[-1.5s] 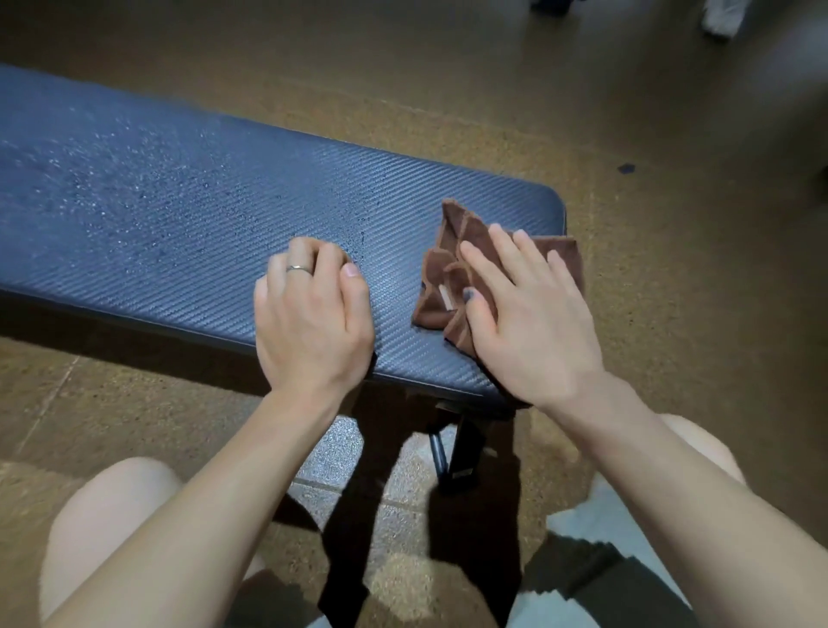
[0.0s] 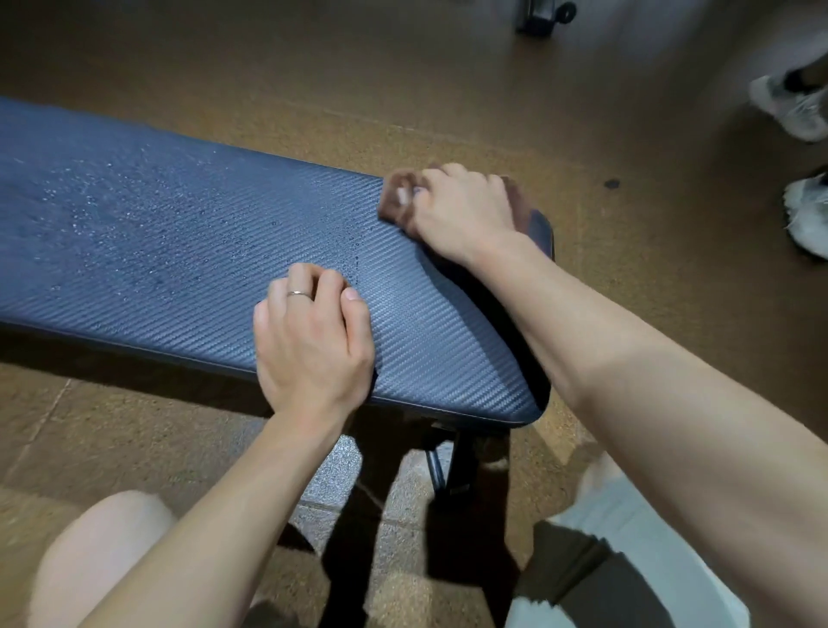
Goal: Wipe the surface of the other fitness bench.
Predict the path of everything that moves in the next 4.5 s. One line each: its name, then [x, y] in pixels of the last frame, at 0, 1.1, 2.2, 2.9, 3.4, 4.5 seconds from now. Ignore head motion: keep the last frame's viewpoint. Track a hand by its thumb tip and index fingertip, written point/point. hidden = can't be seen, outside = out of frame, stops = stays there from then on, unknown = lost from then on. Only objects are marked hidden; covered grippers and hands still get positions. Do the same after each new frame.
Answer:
small brown towel: [446, 205] [388, 333] [365, 300] [301, 310] [267, 226] [298, 171]
left hand: [342, 289]/[337, 302] [267, 277]/[262, 289] [255, 273]/[256, 294] [125, 224]/[118, 248] [121, 237]/[125, 256] [89, 232]/[96, 249]
right hand: [424, 185]/[428, 194] [362, 350]/[375, 306] [326, 321]/[333, 273] [262, 333]/[271, 284] [223, 230]/[252, 195] [278, 150]/[299, 157]

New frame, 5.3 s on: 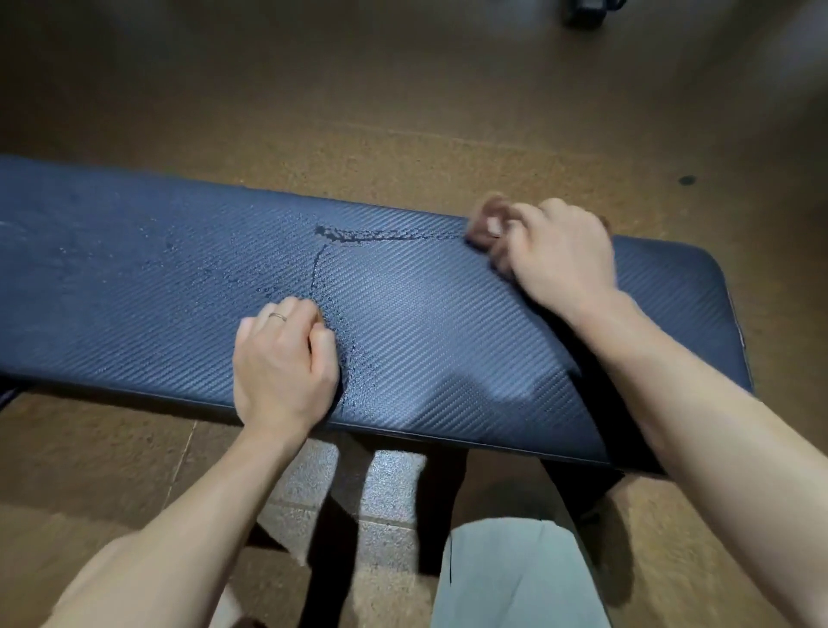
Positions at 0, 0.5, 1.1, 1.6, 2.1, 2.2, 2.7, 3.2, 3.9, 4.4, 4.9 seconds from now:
small brown towel: [524, 237] [345, 219] [357, 235] [279, 354] [312, 376] [283, 364] [306, 375] [353, 368] [390, 221] [258, 206] [231, 207]
left hand: [313, 323]/[315, 339] [307, 323]/[308, 336] [185, 289]/[193, 283] [160, 292]/[187, 284] [161, 294]/[188, 285] [159, 293]/[187, 285] [160, 288]/[187, 283] [118, 300]/[132, 288] [119, 304]/[132, 283] stops
right hand: [518, 225]/[520, 224] [313, 227]/[325, 204] [320, 236]/[330, 204] [237, 369]/[259, 322] [265, 372]/[301, 332] [229, 367]/[261, 328] [252, 373]/[291, 328] [305, 365]/[338, 320] [366, 209]/[384, 207] [235, 184]/[260, 185] [185, 197]/[211, 193]

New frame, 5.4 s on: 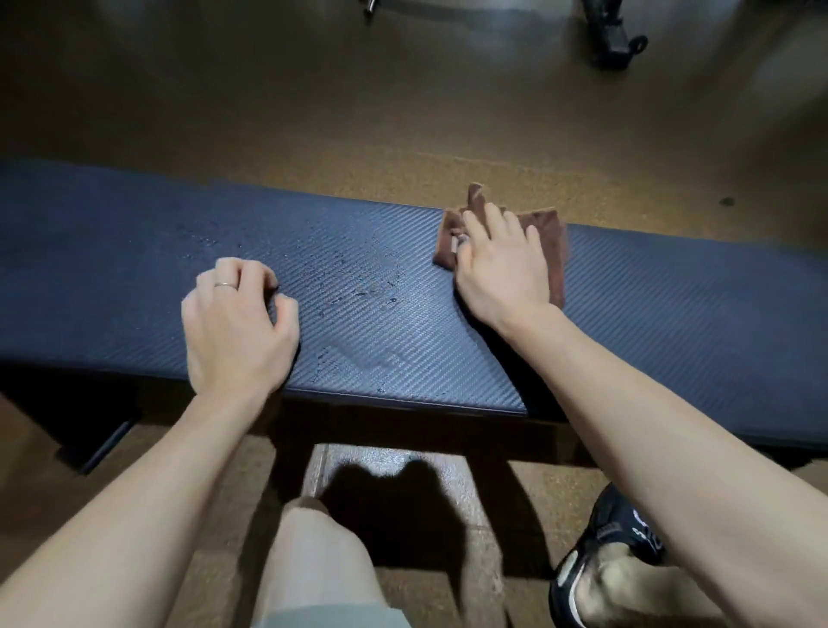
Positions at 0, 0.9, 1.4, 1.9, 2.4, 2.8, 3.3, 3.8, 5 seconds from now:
small brown towel: [502, 246] [356, 254] [303, 232] [449, 222] [303, 208] [354, 215] [282, 276] [377, 339] [192, 233]
left hand: [271, 297]/[267, 293] [257, 298]/[265, 294] [246, 300]/[251, 290] [252, 299]/[256, 295] [251, 309]/[252, 300] [258, 300]/[259, 301] [88, 270]/[89, 281] [100, 287]/[93, 288] [71, 285]/[89, 282]
right hand: [463, 239]/[469, 217] [322, 260]/[320, 237] [272, 238]/[274, 230] [432, 203]/[438, 205] [283, 189]/[291, 190] [315, 195]/[336, 201] [230, 292]/[244, 257] [345, 347]/[366, 313] [139, 230]/[162, 211]

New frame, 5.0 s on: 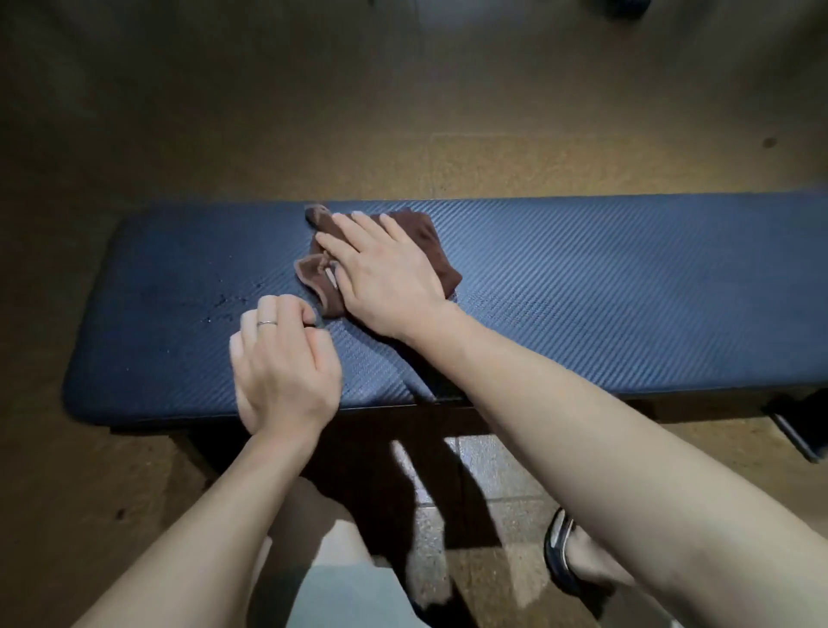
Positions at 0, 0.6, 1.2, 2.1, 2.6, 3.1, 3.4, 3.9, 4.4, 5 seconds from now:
small brown towel: [378, 259] [435, 216] [522, 217] [389, 314] [305, 340] [299, 354] [229, 290] [287, 224] [213, 218] [256, 211]
left hand: [303, 331]/[308, 325] [312, 335]/[313, 330] [316, 338]/[316, 331] [175, 354]/[158, 319] [152, 343]/[115, 309] [154, 347]/[117, 314] [144, 351]/[110, 312] [139, 348]/[111, 313] [143, 349]/[112, 318] [142, 357]/[111, 320]
right hand: [340, 265]/[335, 240] [388, 206]/[403, 210] [479, 195]/[494, 204] [355, 345]/[347, 302] [272, 369]/[250, 335] [271, 391]/[252, 355] [178, 316]/[163, 284] [260, 225]/[253, 205] [167, 215]/[181, 209] [208, 196]/[229, 202]

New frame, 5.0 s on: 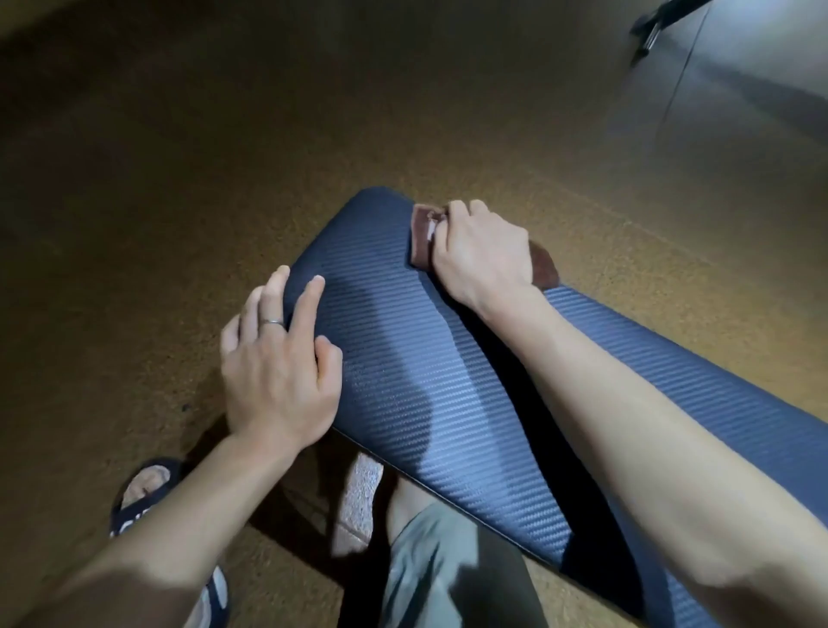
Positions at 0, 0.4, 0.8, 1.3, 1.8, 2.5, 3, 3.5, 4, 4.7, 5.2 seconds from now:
small brown towel: [476, 246] [408, 213] [480, 244] [531, 276] [403, 215] [328, 282] [387, 390] [393, 405] [312, 359] [327, 250] [461, 240]
left hand: [317, 336]/[307, 282] [315, 339]/[309, 284] [315, 337]/[309, 283] [316, 340]/[312, 286] [307, 328]/[291, 271] [253, 338]/[284, 322] [244, 383]/[262, 316] [255, 404]/[252, 335] [233, 413]/[249, 347] [278, 398]/[249, 340] [278, 402]/[251, 350]
right hand: [448, 214]/[454, 223] [388, 188]/[394, 195] [453, 211]/[457, 223] [515, 247]/[514, 253] [362, 196]/[377, 197] [272, 296]/[284, 272] [342, 439]/[315, 398] [376, 450]/[329, 409] [295, 408]/[268, 366] [280, 253]/[305, 267] [444, 218]/[449, 220]

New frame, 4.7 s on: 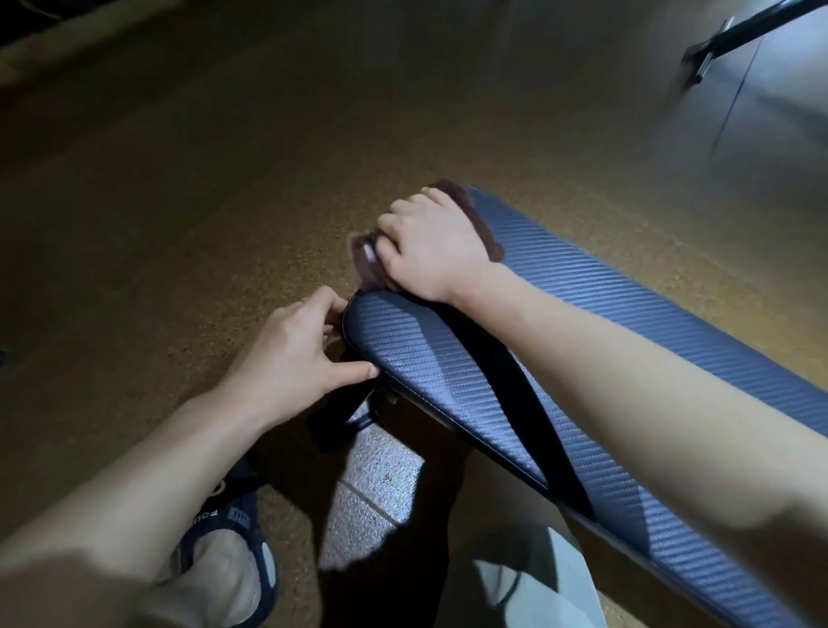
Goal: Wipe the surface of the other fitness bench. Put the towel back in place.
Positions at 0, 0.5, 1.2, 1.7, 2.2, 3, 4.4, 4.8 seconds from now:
small brown towel: [424, 240] [548, 239] [436, 262] [329, 278] hidden hidden hidden hidden
left hand: [378, 373]/[352, 317] [380, 375]/[357, 325] [378, 374]/[352, 326] [291, 193]/[278, 251] unknown
right hand: [383, 239]/[399, 254] [537, 217]/[535, 220] [390, 258]/[398, 253] [337, 239]/[322, 255] unknown

